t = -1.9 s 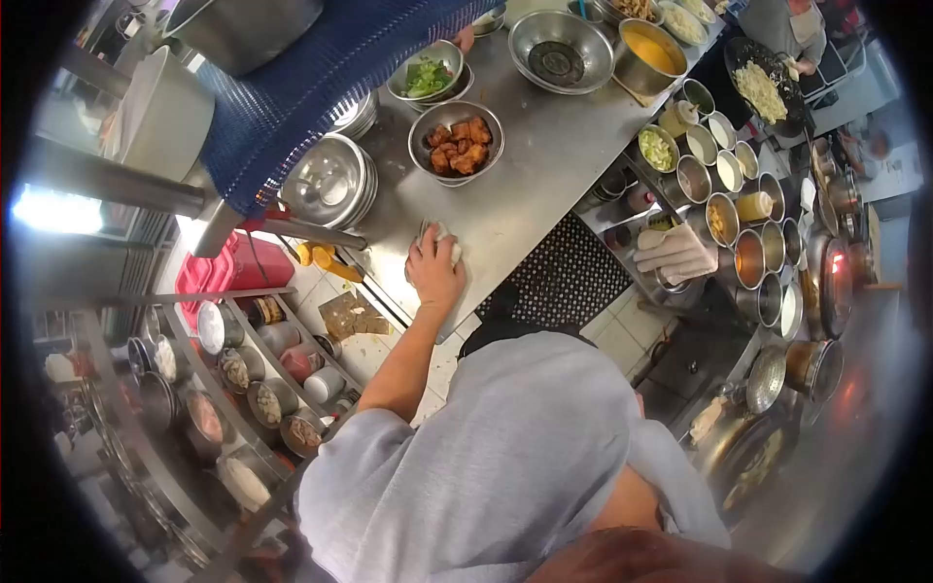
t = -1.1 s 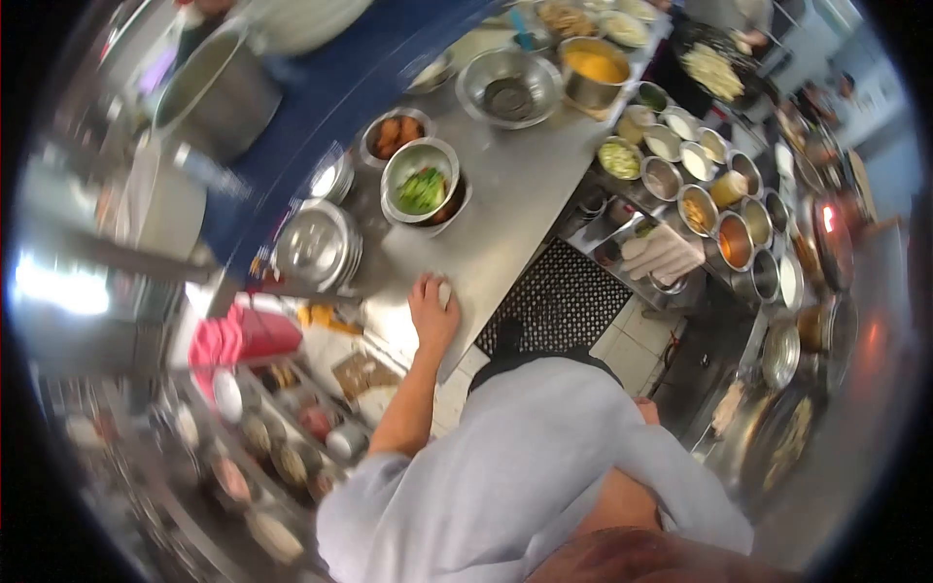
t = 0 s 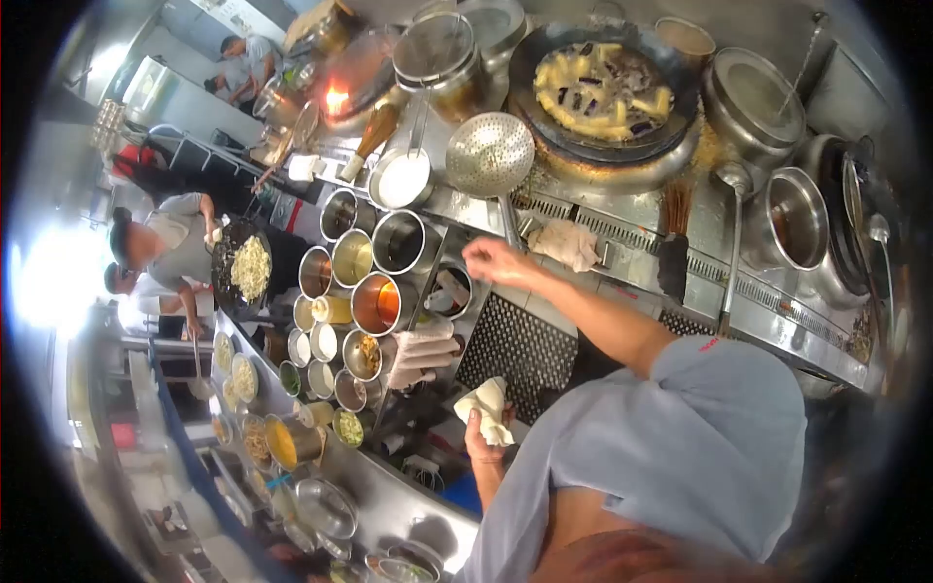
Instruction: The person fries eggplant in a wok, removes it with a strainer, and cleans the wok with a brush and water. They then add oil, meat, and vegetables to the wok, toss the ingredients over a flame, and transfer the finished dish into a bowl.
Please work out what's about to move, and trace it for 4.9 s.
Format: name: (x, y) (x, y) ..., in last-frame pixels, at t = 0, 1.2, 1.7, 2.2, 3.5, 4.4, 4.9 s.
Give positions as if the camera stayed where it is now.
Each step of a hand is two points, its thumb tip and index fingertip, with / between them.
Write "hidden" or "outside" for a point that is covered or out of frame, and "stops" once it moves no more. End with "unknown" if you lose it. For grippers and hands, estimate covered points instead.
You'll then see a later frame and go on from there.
white cloth: (487, 408) (468, 232) (467, 232) (471, 232) (427, 333) (469, 419) (473, 443)
wire mesh strainer: (433, 47) (477, 28) (474, 115) (475, 135) (582, 62) (675, 47) (597, 95)
perforated steel skimmer: (488, 154) (483, 154) (465, 134) (459, 131) (490, 158) stops
batch of eggplant strips: (602, 90) (602, 90) (602, 90) (602, 90) (570, 84) (594, 103) (572, 97)
left hand: (472, 412)/(485, 398) (454, 222)/(476, 219) (480, 231)/(480, 223) (481, 233)/(479, 219) (432, 331)/(439, 329) (480, 419)/(477, 411) (478, 443)/(477, 436)
right hand: (471, 262)/(470, 261) (539, 168)/(540, 153) (579, 266)/(580, 241) (563, 284)/(559, 256) (651, 164)/(652, 163) (736, 142)/(740, 145) (654, 183)/(657, 185)

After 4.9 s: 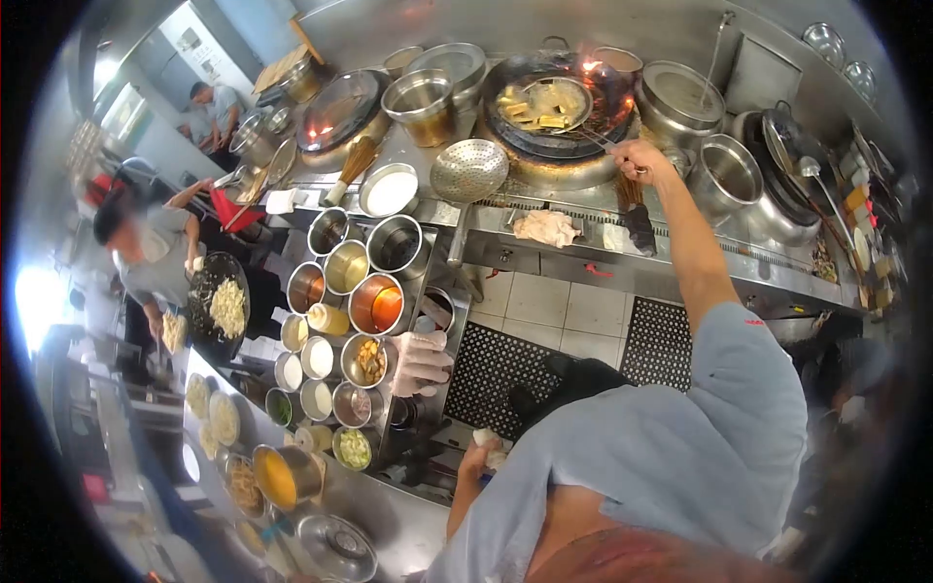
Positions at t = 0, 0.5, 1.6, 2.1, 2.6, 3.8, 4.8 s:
white cloth: (490, 445) hidden (508, 465) (495, 456) (494, 442) (499, 442) (506, 455)
wire mesh strainer: (555, 105) (539, 66) (561, 87) (553, 75) (584, 68) (651, 104) (570, 98)
left hand: (497, 440)/(492, 438) (495, 443)/(491, 441) (522, 459)/(509, 462) (510, 455)/(502, 453) (495, 441)/(488, 436) (510, 438)/(505, 436) (517, 452)/(505, 450)
right hand: (613, 152)/(615, 154) (612, 131)/(608, 126) (611, 130)/(611, 131) (628, 150)/(622, 146) (660, 154)/(655, 146) (687, 152)/(687, 154) (629, 138)/(634, 139)

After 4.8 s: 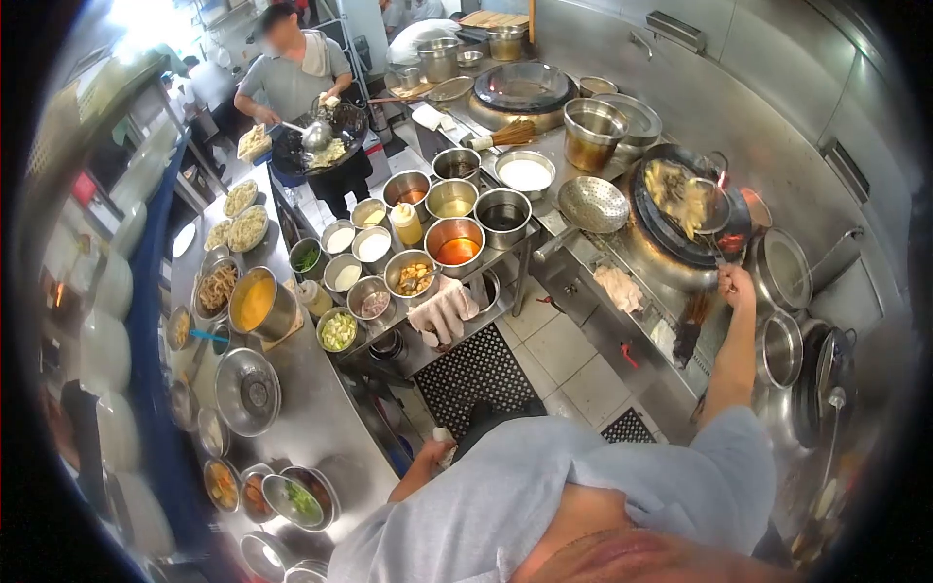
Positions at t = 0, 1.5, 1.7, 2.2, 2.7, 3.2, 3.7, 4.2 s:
wire mesh strainer: (706, 206) (704, 192) (703, 175) (728, 187) (755, 263) (784, 207) (722, 213) (698, 190)
left hand: (455, 443)/(446, 435) (445, 428)/(437, 419) (443, 427)/(434, 417) (452, 430)/(442, 420) (459, 437)/(451, 430) (456, 441)/(447, 431) stops
right hand: (726, 267)/(730, 270) (708, 255)/(711, 257) (713, 261)/(712, 257) (745, 264)/(747, 273) (762, 317)/(764, 313) (774, 293)/(778, 280) (739, 272)/(737, 275) (727, 269)/(726, 266)

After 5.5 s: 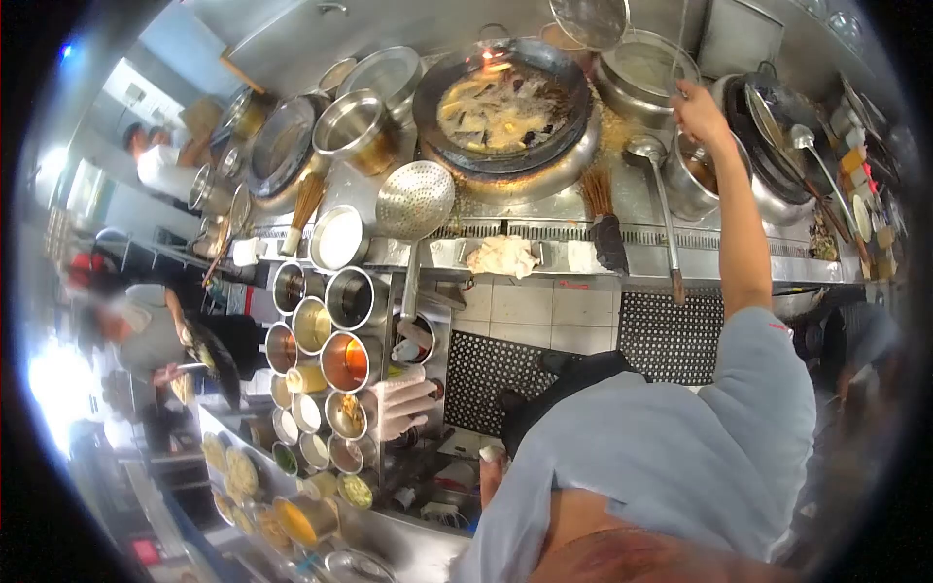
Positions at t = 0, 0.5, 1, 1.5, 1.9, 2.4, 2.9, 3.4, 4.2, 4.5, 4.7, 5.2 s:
white cloth: (491, 455) (466, 446) (445, 404) (386, 306) (409, 276) (392, 246) (425, 144) (475, 142) (450, 126) (452, 125) (438, 136) (408, 157)
wire mesh strainer: (589, 16) (591, 25) (526, 65) (477, 84) (500, 42) (511, 61) (536, 73) (552, 88) (526, 57) (480, 78) (479, 67) (535, 94)
perforated steel skimmer: (415, 200) (415, 200) (415, 200) (415, 200) (418, 203) (372, 139) (436, 84) (471, 104) (450, 108) (458, 100) (459, 106) (447, 101)
batch of eggplant strips: (500, 111) (500, 111) (500, 111) (476, 113) (489, 118) (480, 119) (499, 119) (503, 115) (486, 113) (479, 103) (483, 112) (453, 106)
left hand: (503, 452)/(497, 450) (476, 447)/(476, 446) (447, 400)/(448, 398) (374, 297)/(386, 295) (400, 273)/(420, 265) (397, 236)/(389, 225) (432, 138)/(435, 142) (476, 129)/(484, 132) (446, 116)/(454, 118) (448, 115)/(458, 118) (429, 125)/(443, 129) (401, 146)/(413, 149)
right hand: (676, 100)/(675, 85) (663, 133)/(664, 115) (604, 120)/(600, 113) (584, 147)/(574, 140) (617, 133)/(611, 114) (603, 68)/(602, 66) (621, 70)/(619, 70) (577, 196)/(575, 191) (587, 130)/(578, 125) (561, 149)/(549, 136) (578, 156)/(566, 140) (610, 163)/(606, 163)

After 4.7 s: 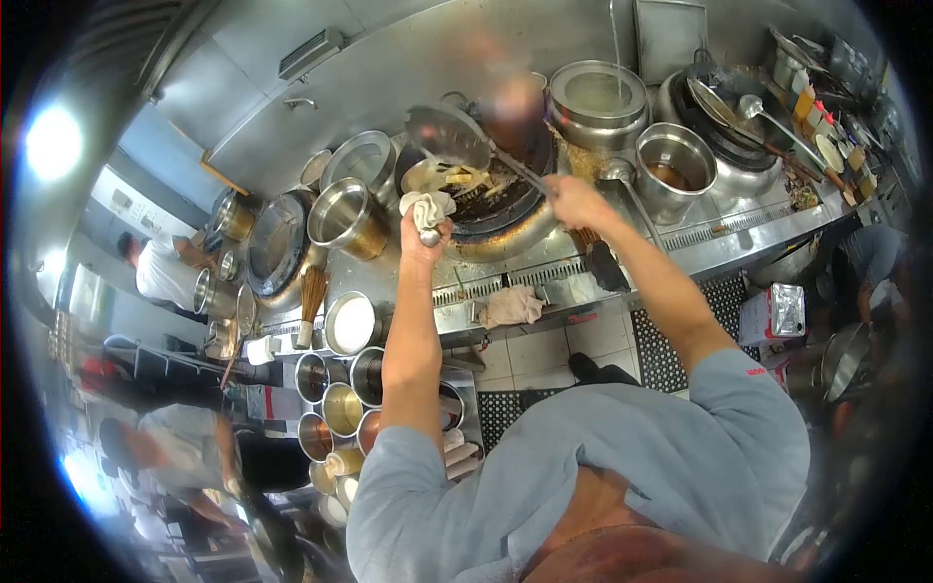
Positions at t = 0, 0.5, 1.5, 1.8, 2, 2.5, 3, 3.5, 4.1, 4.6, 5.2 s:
white cloth: (427, 208) (406, 233) (393, 293) (403, 349) (423, 358) (408, 395) (473, 226) (471, 223) (473, 222) (464, 226) (414, 227)
wire mesh strainer: (448, 137) (503, 150) (492, 113) (367, 150) (339, 193) (333, 198) stops
perforated steel skimmer: (437, 178) (426, 175) (407, 189) (406, 260) (417, 283) stops
black wok: (478, 169) (478, 169) (478, 169) (478, 169) (478, 169) (478, 169) (476, 167) (476, 170) (474, 165) (481, 165) (440, 162)
long steel ladle: (636, 204) (636, 204) (636, 204) (636, 204) (636, 204) (636, 204) (601, 160) (560, 97) (401, 102) (411, 91) (363, 104)
batch of eggplant strips: (462, 178) (434, 178) (416, 185) (407, 267) (424, 285) stops
left hand: (417, 200)/(431, 201) (397, 224)/(409, 224) (380, 291)/(405, 272) (394, 351)/(414, 336) (413, 355)/(428, 346) (410, 386)/(408, 379) (446, 221)/(467, 220) (471, 212)/(474, 214) (476, 213)/(478, 213) (467, 216)/(470, 215) (410, 217)/(412, 215)
right hand: (556, 196)/(542, 185) (584, 194)/(581, 195) (539, 187)/(541, 186) (412, 222)/(414, 222) (361, 244)/(363, 248) (582, 343)/(588, 337) (658, 279)/(664, 257) (637, 233)/(639, 234) (478, 94)/(482, 94) (473, 77)/(472, 76) (424, 74)/(425, 76)

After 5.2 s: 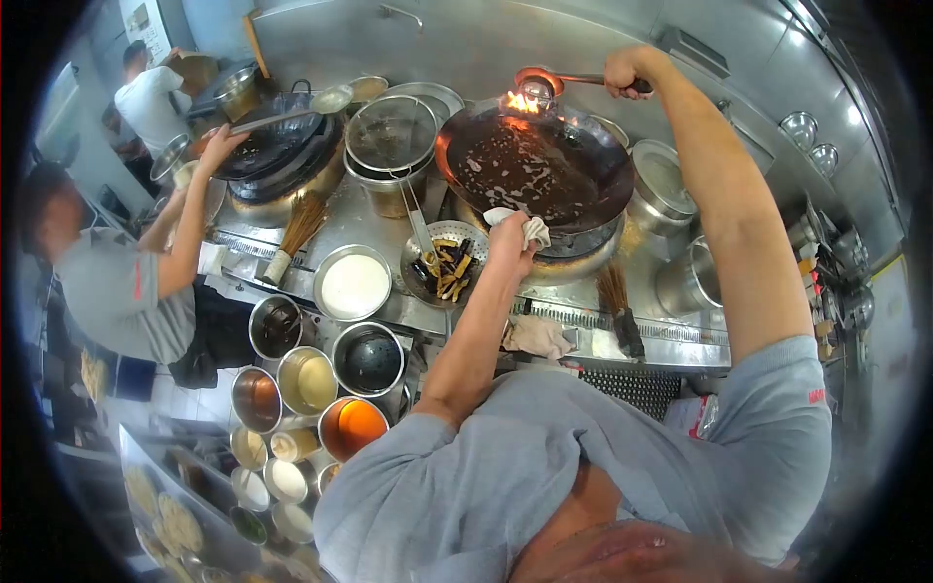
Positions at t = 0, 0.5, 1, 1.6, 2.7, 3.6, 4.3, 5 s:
white cloth: (522, 226) (494, 207) (474, 198) (469, 192) (458, 180) (462, 168) (463, 160) (469, 158)
black wok: (534, 166) (520, 147) (504, 137) (499, 130) (496, 120) (497, 104) (488, 91) (470, 69)
long steel ladle: (571, 80) (552, 63) (525, 57) (520, 50) (509, 40) (501, 27) (472, 13) (421, 3)
left hand: (525, 214)/(526, 213) (493, 193)/(497, 194) (469, 182)/(479, 185) (462, 177)/(472, 178) (452, 169)/(465, 171) (450, 156)/(466, 155) (450, 150)/(466, 147) (459, 147)/(479, 141)
right hand: (623, 96)/(622, 98) (594, 78)/(595, 80) (567, 69)/(566, 73) (559, 60)/(560, 64) (542, 49)/(544, 52) (532, 33)/(535, 39) (501, 22)/(506, 30) (463, 26)/(456, 24)

